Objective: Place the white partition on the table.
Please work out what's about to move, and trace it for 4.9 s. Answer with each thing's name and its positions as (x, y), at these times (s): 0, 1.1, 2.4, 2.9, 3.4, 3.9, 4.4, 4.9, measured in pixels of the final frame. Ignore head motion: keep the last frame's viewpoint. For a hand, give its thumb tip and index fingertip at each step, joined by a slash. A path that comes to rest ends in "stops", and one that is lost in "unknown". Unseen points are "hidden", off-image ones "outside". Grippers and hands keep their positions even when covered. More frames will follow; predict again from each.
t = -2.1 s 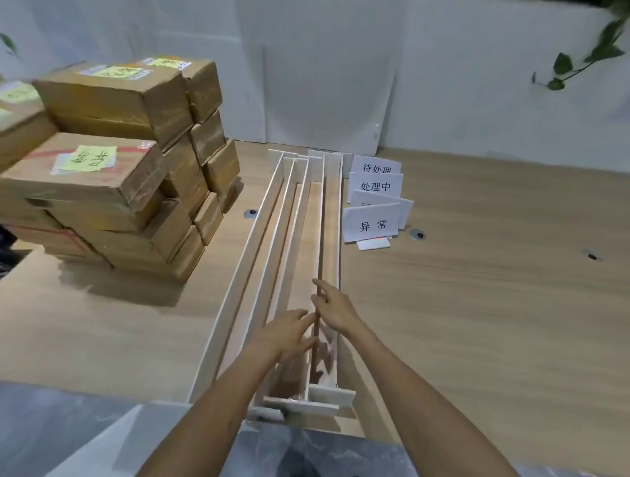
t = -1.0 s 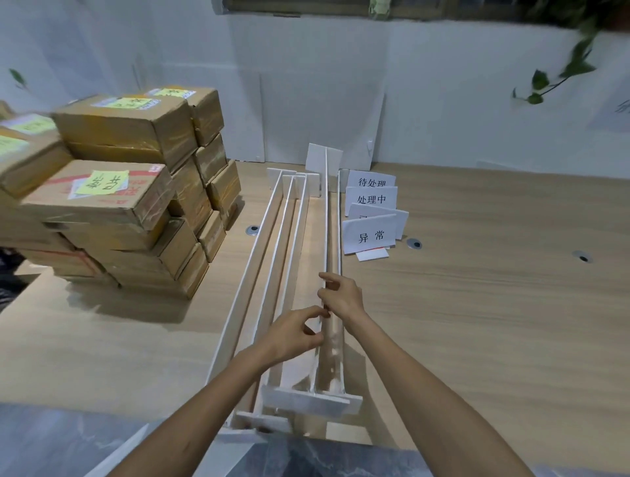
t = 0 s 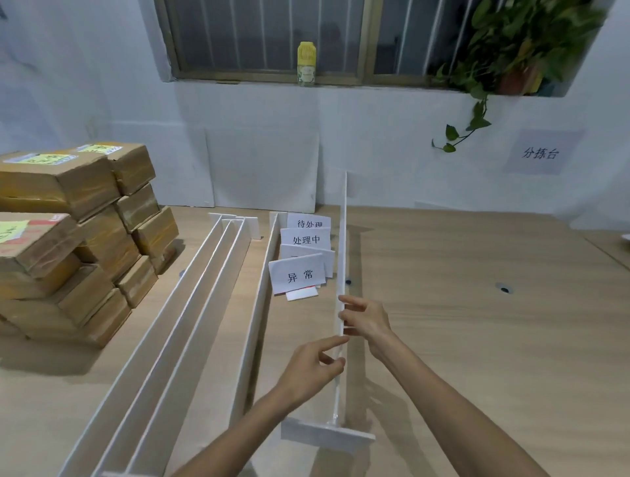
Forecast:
white partition with end feet: (342, 275) (355, 308) (351, 300) stops
white partition with end feet: (205, 323) (205, 323) (205, 323) (201, 313) (203, 310) (205, 300) (251, 282) (371, 288)
left hand: (343, 359)/(351, 334) (373, 376)/(373, 355) (178, 351)/(186, 334) (183, 372)/(194, 349) (179, 373)/(196, 345) (184, 344)/(198, 318) (240, 334)/(251, 301) (382, 331)/(385, 300)
right hand: (341, 317)/(338, 298) (361, 342)/(357, 332) (192, 310)/(199, 302) (191, 332)/(195, 321) (191, 331)/(198, 310) (201, 306)/(205, 289) (250, 284)/(252, 264) (377, 284)/(372, 266)

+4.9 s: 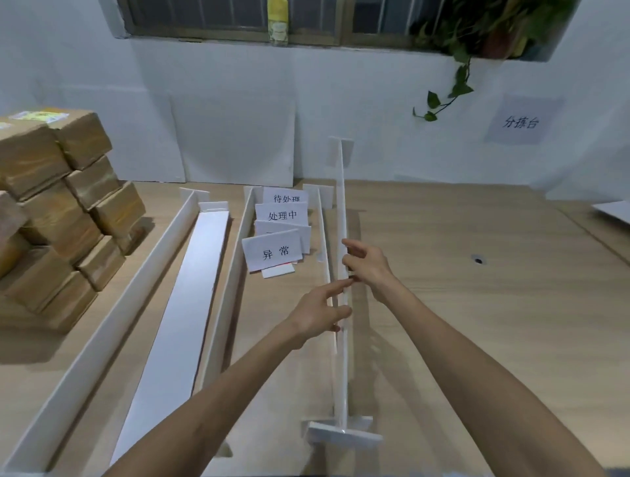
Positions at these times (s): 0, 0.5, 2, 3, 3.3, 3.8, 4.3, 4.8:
white partition with end feet: (342, 264) (405, 269) (416, 286) stops
white partition with end feet: (185, 305) (185, 305) (185, 305) (185, 305) (185, 305) (182, 309) (151, 284) (182, 288)
left hand: (349, 307)/(354, 276) (423, 303)/(420, 277) (390, 297)/(378, 281) (146, 320)/(145, 302) (158, 329)/(158, 314) (150, 346)/(156, 332) (125, 313)/(125, 294) (179, 334)/(179, 284)
right hand: (347, 260)/(343, 241) (413, 265)/(407, 250) (408, 257)/(402, 245) (176, 284)/(177, 271) (177, 304)/(184, 293) (191, 326)/(194, 313) (157, 292)/(163, 271) (191, 281)/(199, 254)

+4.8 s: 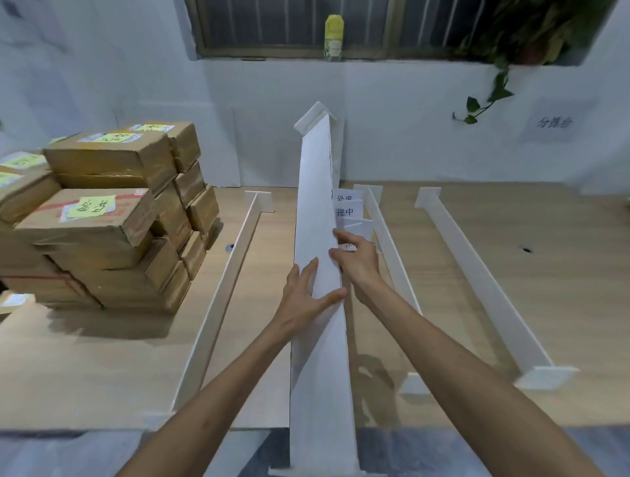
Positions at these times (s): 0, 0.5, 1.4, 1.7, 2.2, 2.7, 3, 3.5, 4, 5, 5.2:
white partition with end feet: (317, 261) (460, 277) (570, 247) (578, 250) (557, 263) (547, 270) (558, 270) (555, 256) stops
left hand: (345, 289)/(315, 257) (538, 317)/(483, 275) outside outside (614, 279)/(612, 269) (604, 283)/(598, 276) (615, 274)/(600, 264) (599, 259)/(582, 248) (484, 282)/(468, 262) (174, 320)/(161, 306) (188, 305)/(180, 292)
right hand: (332, 253)/(333, 232) (497, 263)/(486, 244) (612, 235)/(602, 223) (620, 237)/(607, 227) (594, 255)/(585, 245) (583, 263)/(571, 253) (599, 247)/(587, 239) (607, 233)/(596, 222) (472, 261)/(456, 245) (191, 279)/(183, 268) (212, 269)/(208, 261)

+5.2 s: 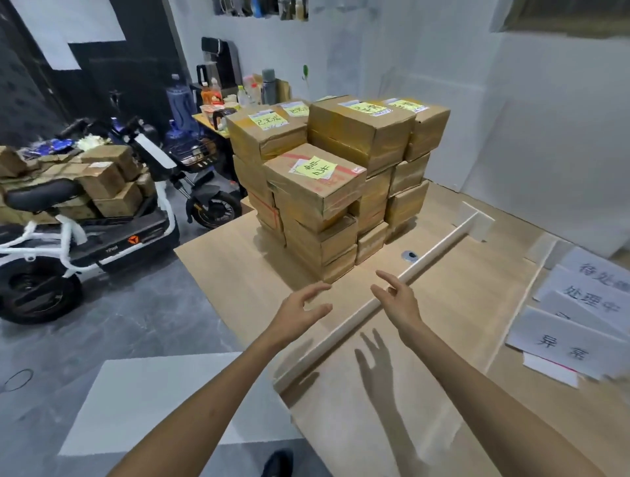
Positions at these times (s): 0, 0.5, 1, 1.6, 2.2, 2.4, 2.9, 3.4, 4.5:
white partition with end feet: (389, 290) (392, 294) (393, 297) (464, 319) outside outside hidden hidden hidden
left hand: (333, 305)/(334, 286) (354, 325)/(366, 310) (347, 325)/(364, 312) (401, 369)/(431, 352) outside unknown
right hand: (374, 283)/(376, 270) (381, 283)/(389, 276) (377, 297)/(386, 280) (451, 319)/(467, 294) outside unknown

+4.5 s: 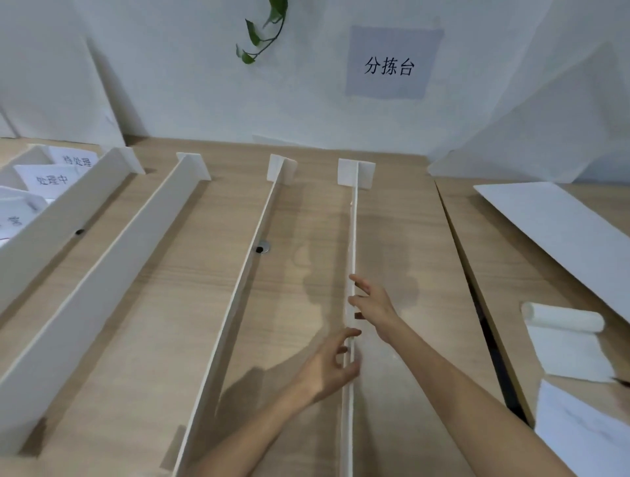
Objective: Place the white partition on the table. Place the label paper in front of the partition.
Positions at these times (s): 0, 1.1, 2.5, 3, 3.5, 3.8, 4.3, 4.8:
white partition with end feet: (351, 295) (358, 287) hidden hidden hidden hidden (354, 270) (354, 270)
white label sign reading 异常: (14, 218) (14, 218) (14, 218) (14, 218) (14, 218) (9, 222) (13, 227) outside
left hand: (362, 363)/(364, 331) (350, 353)/(343, 319) outside outside outside outside outside outside
right hand: (351, 299)/(347, 275) (355, 279)/(353, 259) outside outside outside outside/(18, 200) outside/(17, 209) outside

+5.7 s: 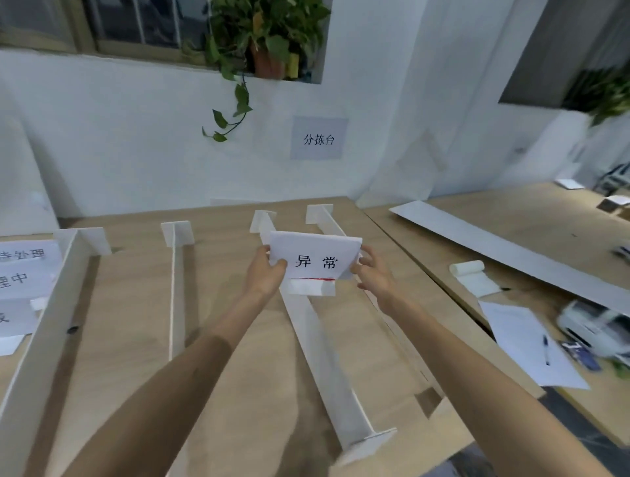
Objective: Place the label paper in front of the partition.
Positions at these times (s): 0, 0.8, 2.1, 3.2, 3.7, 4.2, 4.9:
white label sign reading 异常: (315, 258) (323, 234) (308, 234) (297, 236) stops
white label sign reading 已完成: (12, 318) (12, 318) (12, 318) (12, 318) (12, 318) (12, 318) outside
left hand: (281, 262)/(271, 247) (316, 235)/(301, 227) (302, 243)/(296, 234) outside outside outside outside
right hand: (350, 265)/(356, 246) (352, 236)/(350, 224) (324, 230)/(327, 222) outside outside outside outside/(13, 291)

